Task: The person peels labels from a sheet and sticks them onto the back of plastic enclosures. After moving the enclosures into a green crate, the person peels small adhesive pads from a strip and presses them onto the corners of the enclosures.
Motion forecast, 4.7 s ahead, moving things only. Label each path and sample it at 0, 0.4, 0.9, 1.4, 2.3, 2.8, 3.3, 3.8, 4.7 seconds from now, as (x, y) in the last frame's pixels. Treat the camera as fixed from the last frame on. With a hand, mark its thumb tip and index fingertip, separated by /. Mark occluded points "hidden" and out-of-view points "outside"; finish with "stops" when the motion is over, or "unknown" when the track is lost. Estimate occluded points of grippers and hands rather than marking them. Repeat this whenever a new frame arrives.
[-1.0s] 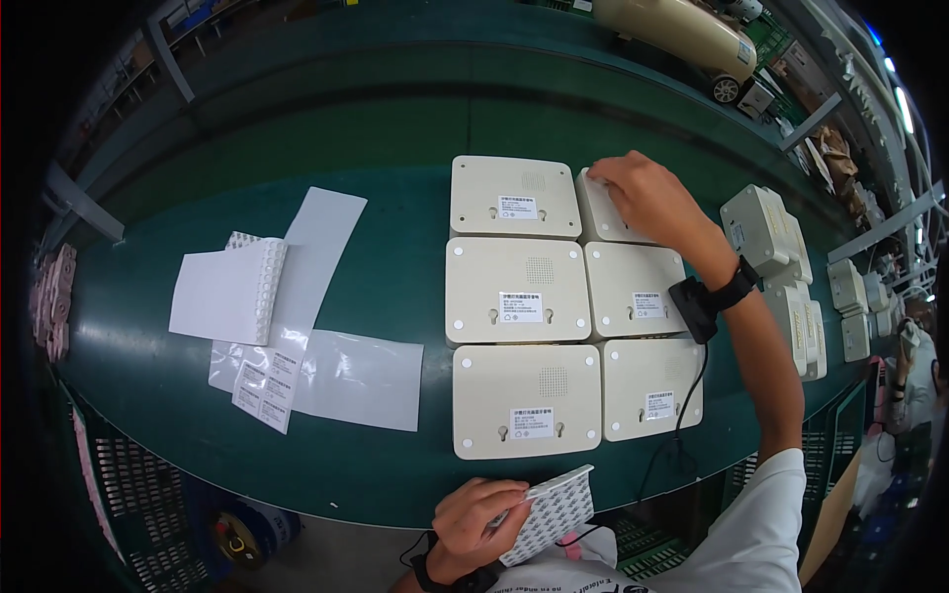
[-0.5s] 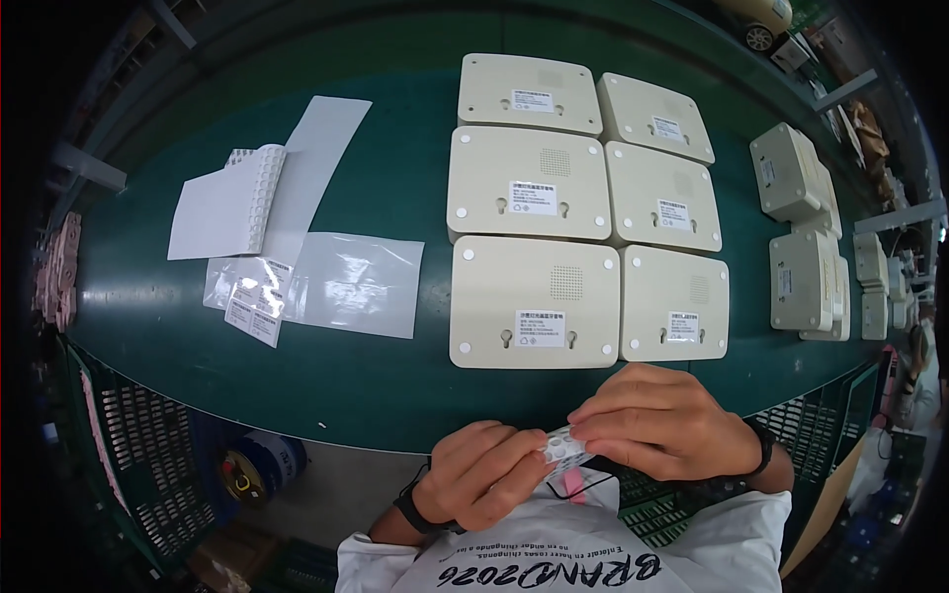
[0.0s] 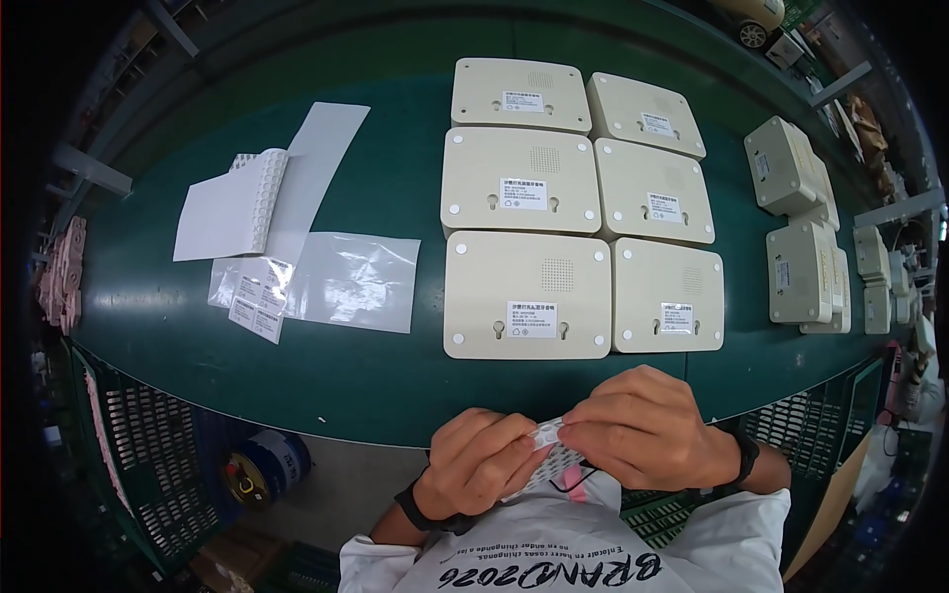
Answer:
patterned sheet of adhesive pads: (553, 452) (547, 438) (548, 440) (547, 439) (555, 442) (548, 452) (526, 461) (504, 444) (512, 439)
left hand: (549, 441)/(527, 443) (525, 426)/(506, 425) (517, 418)/(497, 419) (519, 418)/(497, 418) (530, 422)/(511, 422) (529, 444)/(518, 437) (525, 432)/(519, 423) (489, 419)/(475, 408) (504, 420)/(486, 407)
right hand: (581, 443)/(574, 431) (715, 176)/(705, 167) (681, 102)/(677, 108) (682, 102)/(682, 109) (709, 100)/(705, 98) (568, 457)/(555, 428) (554, 435)/(546, 424) (547, 225)/(539, 207) (483, 104)/(485, 107)

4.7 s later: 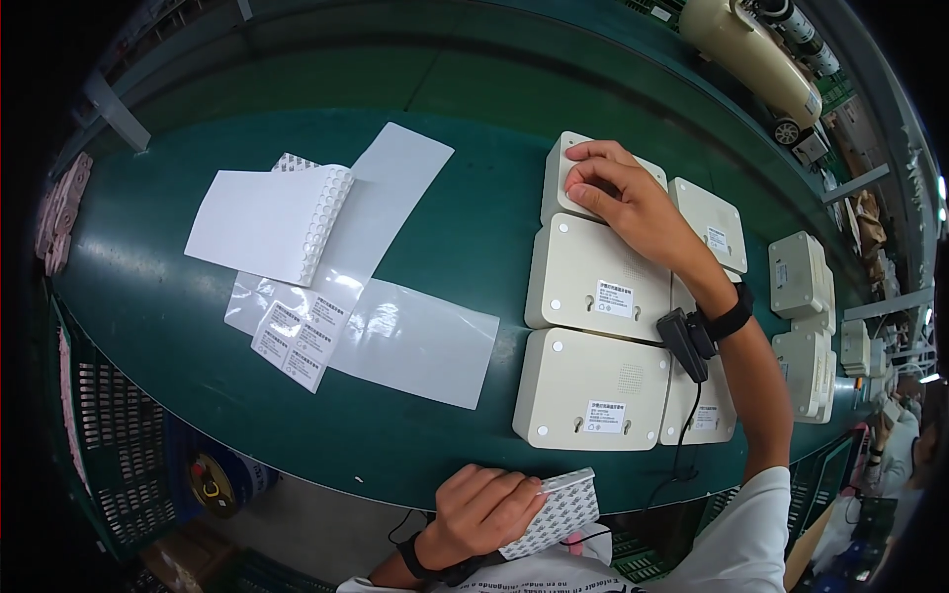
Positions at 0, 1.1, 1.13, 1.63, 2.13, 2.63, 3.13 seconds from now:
patterned sheet of adhesive pads: (552, 511) (554, 531) (555, 533) (548, 517) stops
left hand: (540, 493)/(533, 483) (555, 515)/(545, 513) (556, 516)/(546, 513) (534, 488)/(521, 488) (539, 483)/(526, 482) stops
right hand: (577, 189)/(574, 190) (594, 524)/(587, 514) (593, 524)/(586, 514) (663, 384)/(659, 366) (665, 224)/(659, 216) stops

